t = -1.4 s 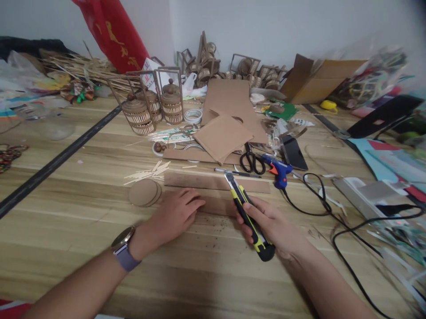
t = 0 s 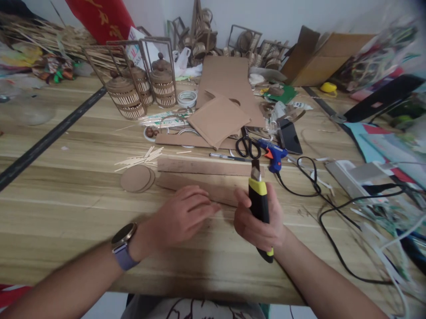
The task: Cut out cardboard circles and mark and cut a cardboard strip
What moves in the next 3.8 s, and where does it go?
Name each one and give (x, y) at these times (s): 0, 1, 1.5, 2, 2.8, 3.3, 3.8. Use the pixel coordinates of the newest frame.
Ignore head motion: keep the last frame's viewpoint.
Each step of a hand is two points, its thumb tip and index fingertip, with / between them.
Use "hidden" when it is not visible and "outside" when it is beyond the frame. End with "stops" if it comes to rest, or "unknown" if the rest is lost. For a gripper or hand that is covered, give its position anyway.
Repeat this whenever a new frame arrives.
yellow and black utility knife: (260, 211) (218, 194) (217, 193) (211, 192) stops
brown cardboard strip: (210, 191) (202, 186) stops
left hand: (207, 213)/(220, 209) (203, 168)/(200, 149) (204, 168)/(201, 150) unknown
right hand: (266, 177)/(234, 204) (214, 196)/(217, 198) (214, 195)/(211, 191) (228, 199)/(216, 193) (224, 196)/(215, 195) (226, 195)/(217, 195) (229, 195)/(218, 195)

